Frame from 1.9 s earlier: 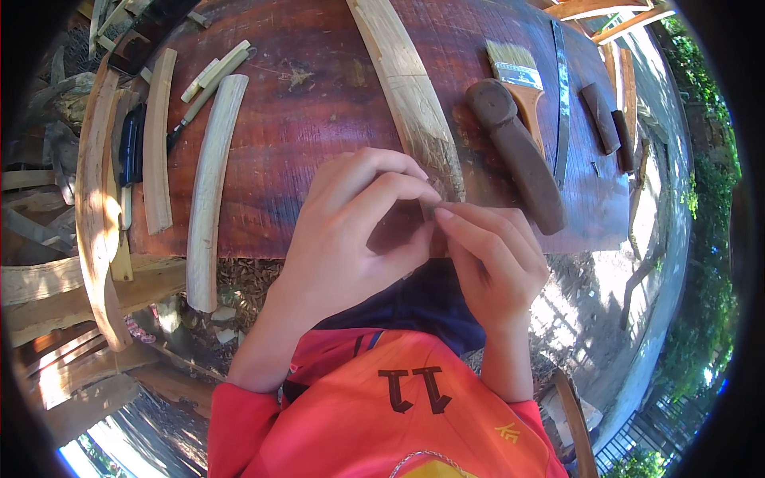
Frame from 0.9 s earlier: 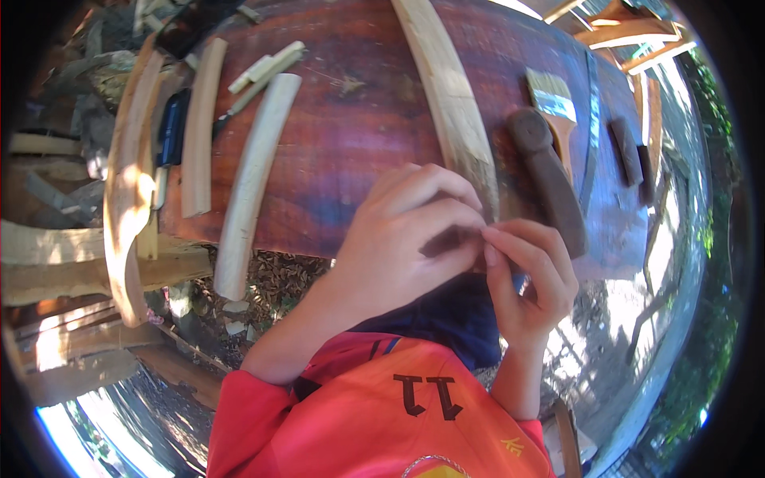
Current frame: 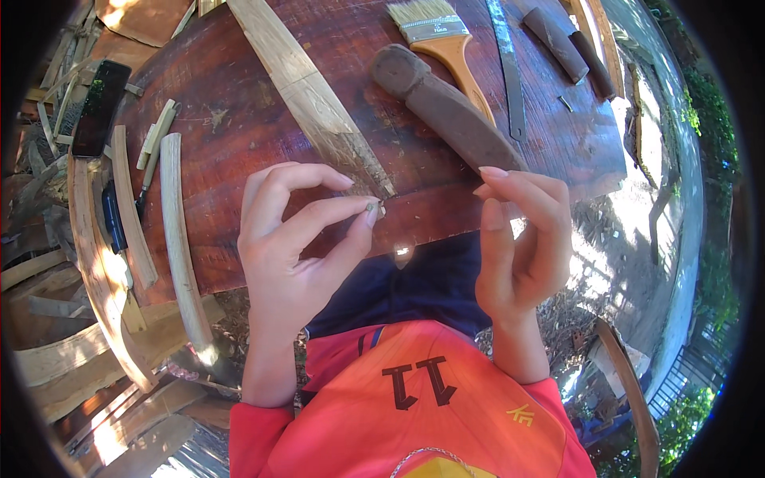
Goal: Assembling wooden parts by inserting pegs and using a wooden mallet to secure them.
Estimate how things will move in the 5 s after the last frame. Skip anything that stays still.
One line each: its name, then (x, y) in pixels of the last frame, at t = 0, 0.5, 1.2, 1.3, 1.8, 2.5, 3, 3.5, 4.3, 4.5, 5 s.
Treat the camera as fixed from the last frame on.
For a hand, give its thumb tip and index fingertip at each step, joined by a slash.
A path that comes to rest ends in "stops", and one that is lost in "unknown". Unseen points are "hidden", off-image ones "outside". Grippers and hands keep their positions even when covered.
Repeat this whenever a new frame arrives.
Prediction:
dark wooden mallet: (446, 111) (446, 112) (510, 205) (485, 219) (497, 226) (507, 225) (540, 231) (490, 213) (485, 216) (486, 216) (494, 226)
small metal peg: (374, 206) (392, 198) (401, 196) (401, 196) (403, 196) (405, 194) (405, 194) (394, 200) (401, 199) (403, 199) (407, 199)
left hand: (363, 217)/(365, 201) (377, 211)/(374, 201) (389, 209)/(378, 203) (389, 210)/(377, 203) (392, 211)/(380, 200) (392, 210)/(380, 199) (389, 209)/(381, 196) (383, 217)/(378, 197) (391, 215)/(381, 202) stops
right hand: (484, 199)/(495, 174) (476, 161)/(496, 101) (513, 240)/(544, 178) (497, 257)/(521, 200) (496, 270)/(534, 204) (507, 279)/(551, 197) (527, 281)/(584, 203) (498, 258)/(531, 187) (503, 260)/(528, 191) (504, 257)/(529, 192) (506, 265)/(533, 200)

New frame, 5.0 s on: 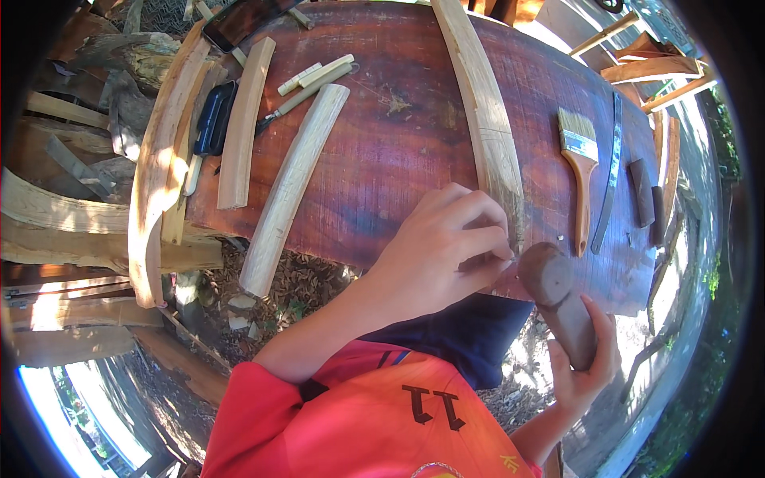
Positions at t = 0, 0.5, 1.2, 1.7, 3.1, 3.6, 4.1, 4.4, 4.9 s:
dark wooden mallet: (562, 306) (552, 306) (552, 301) (552, 300) (588, 309) (595, 323) (562, 308) (566, 260) (559, 231)
left hand: (498, 270)/(502, 258) (499, 269)/(501, 257) (498, 267)/(500, 256) (501, 268)/(501, 253) (510, 209)/(529, 168) unknown
right hand: (550, 339)/(588, 299) (544, 347)/(589, 306) (540, 340)/(582, 299) (542, 336)/(584, 296) (542, 359)/(588, 317) (537, 365)/(592, 315) (536, 342)/(590, 309) (552, 289)/(587, 263) (548, 263)/(582, 234)

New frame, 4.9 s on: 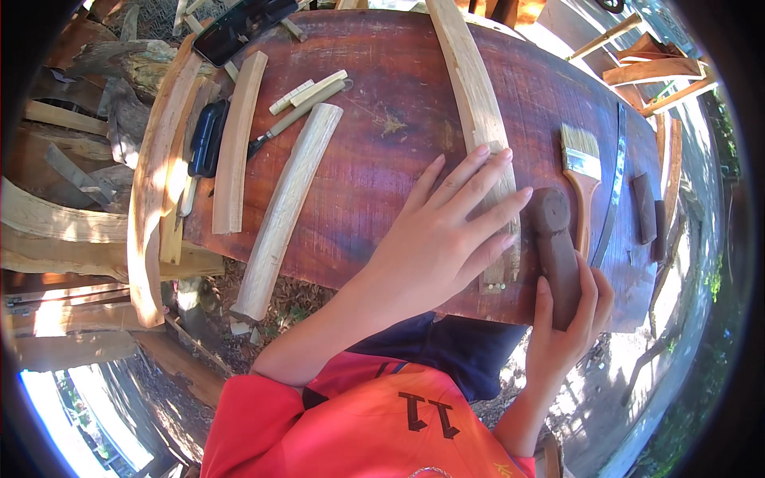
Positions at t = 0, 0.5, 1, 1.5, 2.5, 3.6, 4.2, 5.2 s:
small metal peg: (630, 257) (630, 257) (630, 257) (630, 257) (520, 306) (511, 296) (496, 307) (485, 271)
right hand: (545, 284)/(581, 256) (549, 285)/(581, 257) (539, 289)/(577, 258) (627, 271)/(638, 264) (521, 330)/(543, 317) (512, 319)/(530, 309) (498, 322)/(514, 318) (541, 305)/(569, 286)

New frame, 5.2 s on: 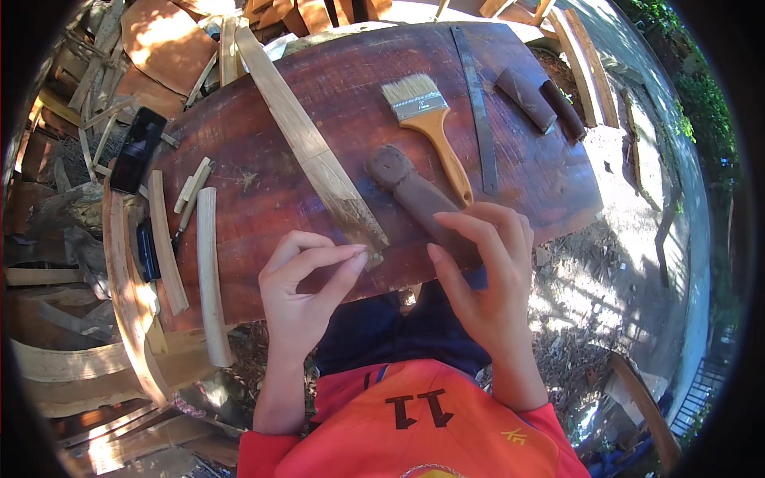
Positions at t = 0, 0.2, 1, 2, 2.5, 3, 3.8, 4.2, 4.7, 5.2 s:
dark wooden mallet: (423, 201) (423, 201) (423, 201) (423, 201) (423, 201) (423, 201) (422, 203) (446, 213) (440, 276) (450, 273)
small metal peg: (366, 250) (367, 253) (363, 253) (366, 257) (364, 255) (364, 255) (379, 253) stops
left hand: (356, 262)/(355, 245) (356, 264)/(354, 251) (356, 262)/(354, 247) (353, 269)/(355, 255) (355, 266)/(353, 252) (357, 265)/(356, 250) (369, 265)/(368, 256) (372, 264)/(369, 254) (374, 269)/(368, 254) (375, 270)/(368, 256)

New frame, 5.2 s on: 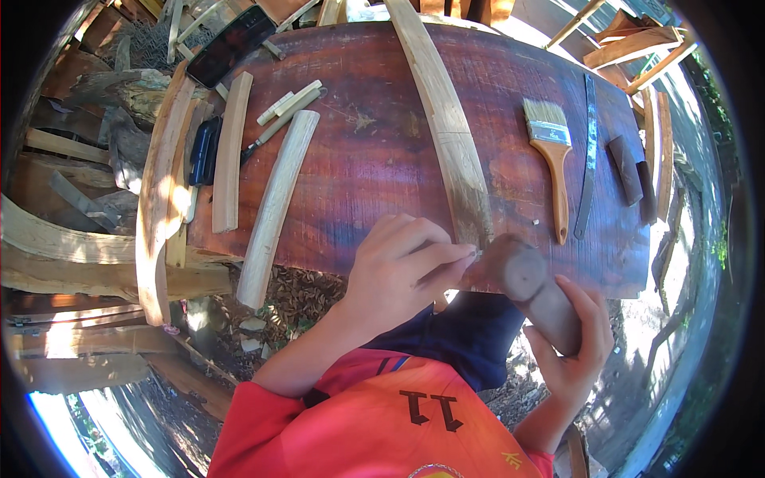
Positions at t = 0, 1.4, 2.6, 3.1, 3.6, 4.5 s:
dark wooden mallet: (539, 295) (528, 290) (538, 296) (550, 285) (607, 304) (508, 287)
left hand: (462, 265)/(466, 250) (463, 264)/(465, 251) (461, 267)/(461, 251) (456, 222)/(470, 191) (470, 181)/(483, 141) (474, 183)/(485, 143)
right hand: (526, 327)/(559, 280) (522, 322)/(559, 276) (524, 325)/(567, 278) (531, 319)/(577, 273) (538, 343)/(607, 292) (523, 341)/(566, 295)

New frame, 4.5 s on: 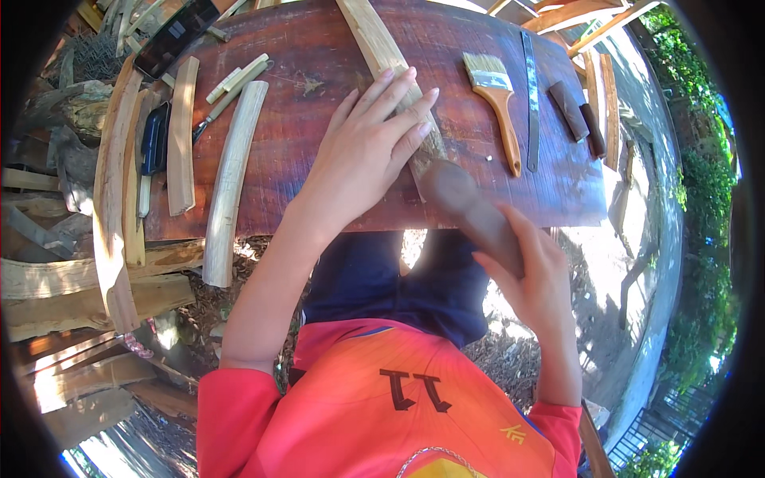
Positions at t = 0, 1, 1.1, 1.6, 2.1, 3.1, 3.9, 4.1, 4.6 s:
dark wooden mallet: (475, 217) (616, 287) (474, 228) (586, 290) (508, 239) (522, 195) (517, 196) stops
long pale wooden piece with notched end: (388, 66) (388, 66) (388, 66) (388, 66) (388, 66) (388, 66) (414, 84) (423, 84) (427, 82)
right hand: (501, 271)/(533, 220) (518, 290)/(557, 245) (481, 273)/(520, 230) (481, 295)/(530, 244) (478, 270)/(511, 226) (516, 226)/(548, 205) (512, 224)/(539, 209) (512, 225)/(538, 211) (509, 221)/(536, 203)

